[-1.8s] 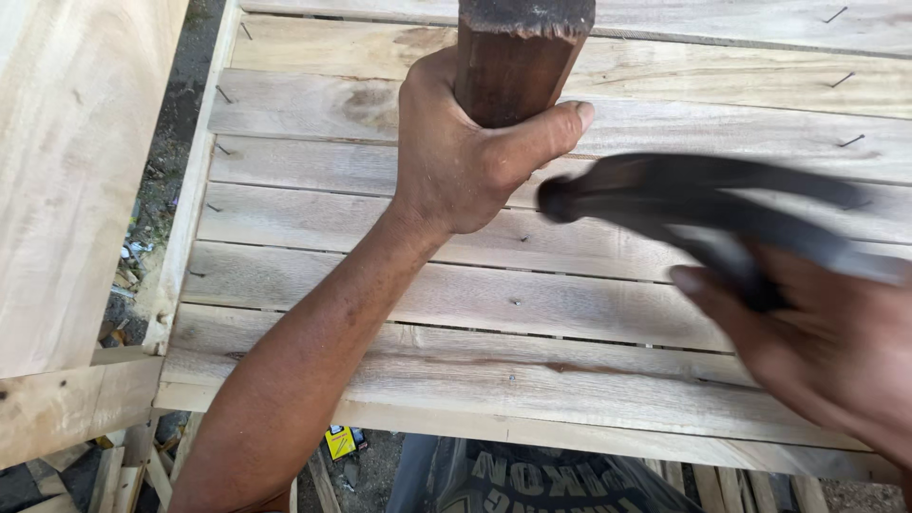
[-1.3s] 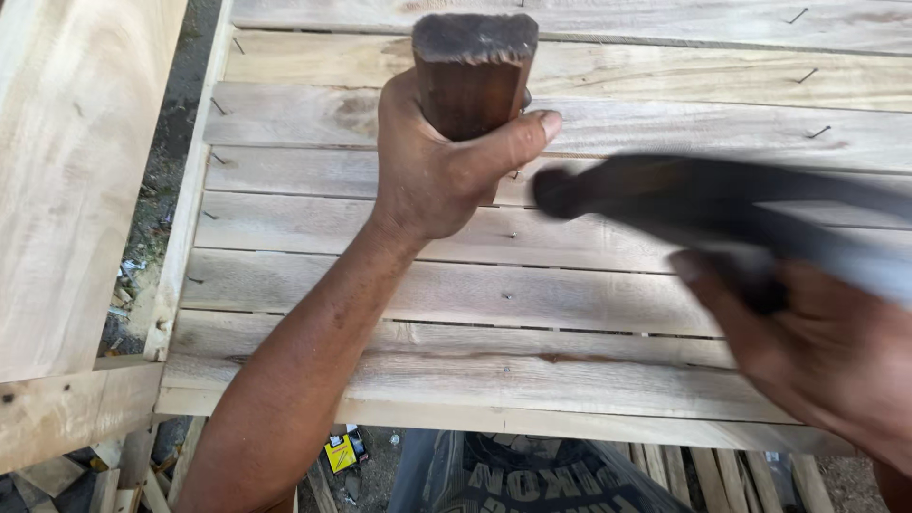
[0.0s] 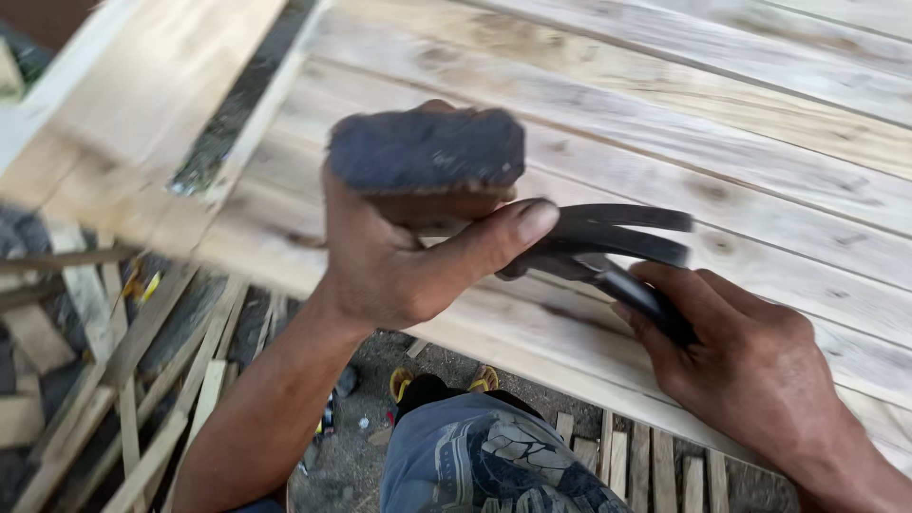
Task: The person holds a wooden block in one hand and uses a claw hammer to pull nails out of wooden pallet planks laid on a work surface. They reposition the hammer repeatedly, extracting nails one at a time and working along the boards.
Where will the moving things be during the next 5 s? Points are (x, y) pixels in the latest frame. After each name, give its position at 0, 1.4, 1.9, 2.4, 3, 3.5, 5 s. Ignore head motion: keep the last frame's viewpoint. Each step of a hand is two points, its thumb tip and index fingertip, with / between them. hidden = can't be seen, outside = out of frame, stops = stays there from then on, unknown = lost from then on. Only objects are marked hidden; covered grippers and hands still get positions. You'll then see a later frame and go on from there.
claw hammer: (606, 264) (48, 121) outside outside outside outside outside
dark brown wooden wedge block: (430, 192) outside outside outside outside outside outside
left hand: (524, 219)/(507, 203) outside outside outside outside outside outside
right hand: (633, 327)/(643, 272) (33, 163)/(55, 151) outside outside outside outside outside

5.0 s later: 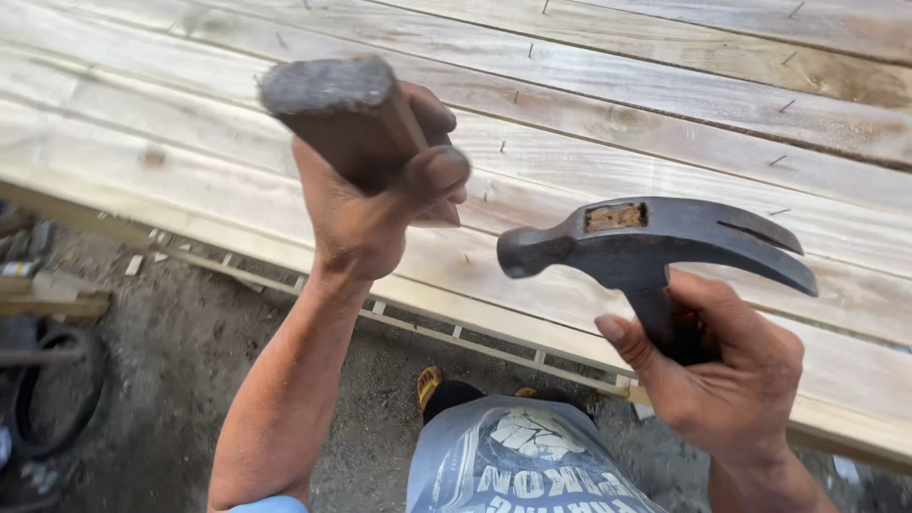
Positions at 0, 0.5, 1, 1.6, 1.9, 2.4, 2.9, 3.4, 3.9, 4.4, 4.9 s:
claw hammer: (644, 271) (648, 230) (718, 126) (665, 79) (777, 191) (738, 287) (583, 276) (567, 283) (552, 297) (548, 311) (547, 311)
dark brown wooden wedge block: (368, 143) (429, 99) (462, 147) (468, 145) (472, 139) (477, 122) (477, 118) (474, 126) (362, 146) (380, 155) (279, 83)
left hand: (454, 173)/(438, 130) (494, 136)/(476, 143) (512, 173)/(499, 150) (514, 185)/(494, 164) (510, 184)/(489, 167) (510, 171)/(485, 171) (510, 172)/(484, 169) (511, 176)/(483, 172) (433, 167)/(426, 136) (447, 186)/(436, 164) (393, 98)/(383, 58)
right hand: (613, 324)/(641, 282) (618, 268)/(661, 240) (718, 160)/(735, 169) (695, 144)/(698, 153) (699, 281)/(709, 289) (650, 286)/(645, 274) (623, 301)/(623, 282) (599, 300)/(595, 266) (589, 316)/(583, 272) (578, 318)/(576, 278) (562, 286)/(575, 274)

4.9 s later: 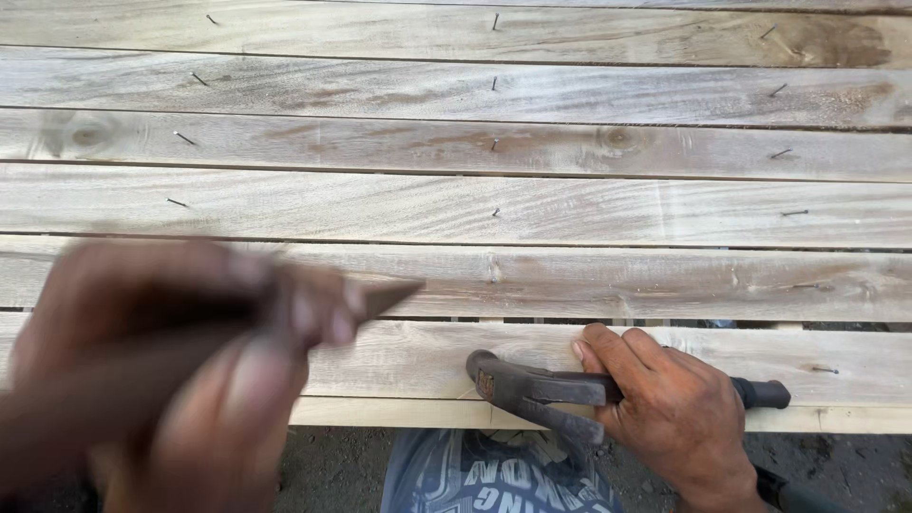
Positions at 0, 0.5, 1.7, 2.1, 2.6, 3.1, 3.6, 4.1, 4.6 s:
claw hammer: (570, 389) (574, 384) (600, 303) (654, 302) (600, 314) (576, 305) (577, 309) (571, 290) (550, 308)
dark brown wooden wedge block: (185, 356) (478, 175) (486, 148) (474, 121) (476, 118) (478, 141) (431, 170) (355, 42) (484, 69)
left hand: (353, 290)/(323, 243) (538, 193)/(515, 157) (539, 182)/(502, 191) (527, 170)/(500, 185) (529, 168)/(502, 179) (532, 184)/(498, 196) (509, 200)/(483, 193) (476, 75)/(446, 101) (535, 101)/(503, 106)
right hand: (579, 356)/(590, 338) (578, 372)/(589, 337) (622, 312)/(616, 285) (640, 320)/(644, 292) (631, 304)/(619, 267) (621, 328)/(621, 303) (621, 317)/(620, 294) (619, 309)/(603, 271) (587, 320)/(557, 270)

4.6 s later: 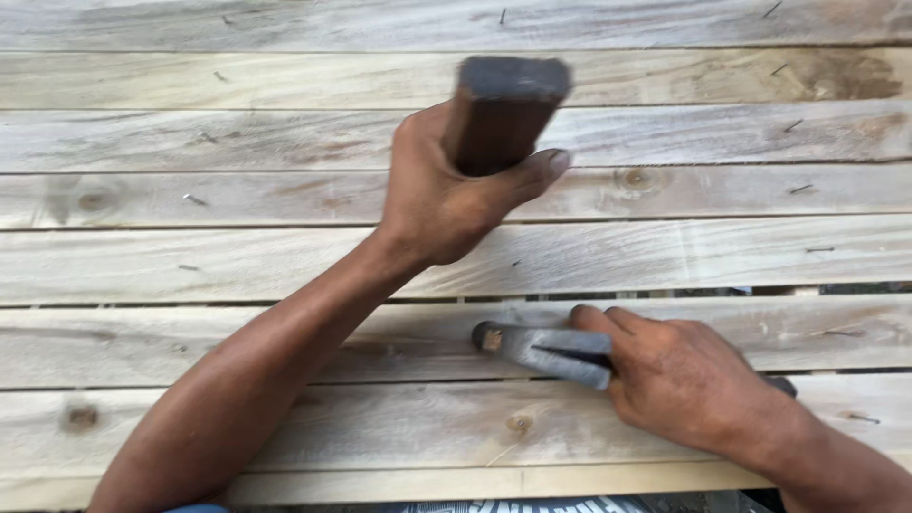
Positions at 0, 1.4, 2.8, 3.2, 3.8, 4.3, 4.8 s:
claw hammer: (570, 353) (615, 277) (612, 263) (616, 264) (612, 263) (602, 294) (621, 296)
dark brown wooden wedge block: (499, 128) (510, 303) (461, 117) (443, 115) (454, 119) (486, 132) (500, 134)
left hand: (553, 160)/(519, 163) (535, 318)/(520, 282) (528, 152)/(499, 167) (509, 127)/(489, 146) (521, 145)/(504, 156) (536, 177)/(501, 182) (542, 176)/(509, 178)
right hand: (609, 366)/(574, 314) (630, 318)/(641, 291) (639, 312)/(640, 293) (626, 310)/(640, 294) (632, 314)/(635, 281) (627, 339)/(627, 288) (633, 332)/(639, 297)

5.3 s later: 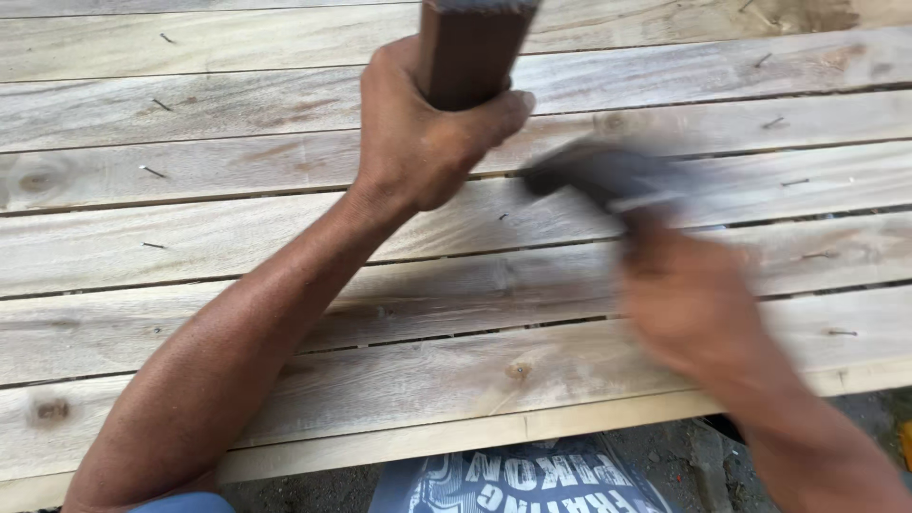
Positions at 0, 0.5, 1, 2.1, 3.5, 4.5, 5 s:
claw hammer: (627, 192) (578, 241) (565, 230) (573, 251) (573, 150) (581, 162) (588, 156)
dark brown wooden wedge block: (470, 60) (459, 62) (430, 54) outside outside outside outside
left hand: (520, 101)/(491, 108) (520, 96)/(498, 109) (511, 81)/(483, 98) outside outside outside/(488, 29) (518, 7)/(484, 15)
right hand: (643, 250)/(651, 213) (616, 259)/(627, 240) (611, 274)/(601, 231) (602, 289)/(617, 267) (592, 191)/(605, 173) (601, 207)/(612, 173) (602, 203)/(616, 172)

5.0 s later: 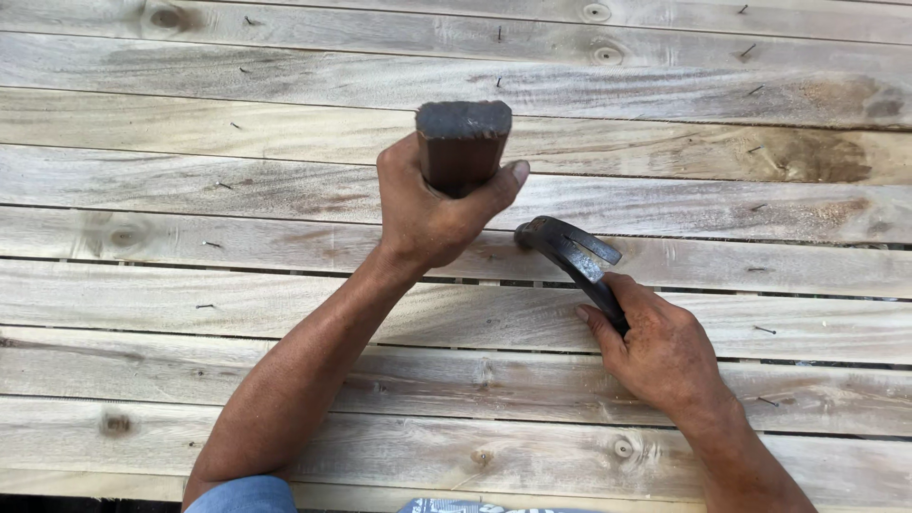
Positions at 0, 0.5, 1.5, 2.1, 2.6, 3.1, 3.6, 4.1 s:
claw hammer: (581, 265) (792, 214) (581, 284) (664, 314) (705, 309) (592, 288) (528, 292) (545, 284)
dark brown wooden wedge block: (460, 157) (475, 186) (467, 149) (466, 140) (472, 145) (451, 160) (358, 143) (477, 101)
left hand: (518, 172)/(491, 169) (518, 194)/(504, 191) (510, 180)/(481, 185) (511, 173)/(487, 180) (512, 176)/(485, 181) (509, 184)/(480, 186) (455, 147)/(434, 140) (525, 125)/(495, 135)
right hand: (585, 312)/(604, 283) (670, 278)/(688, 256) (592, 335)/(598, 296) (631, 349)/(640, 325) (616, 312)/(626, 290) (577, 321)/(579, 298) (558, 333)/(561, 306) (552, 322)/(563, 305)

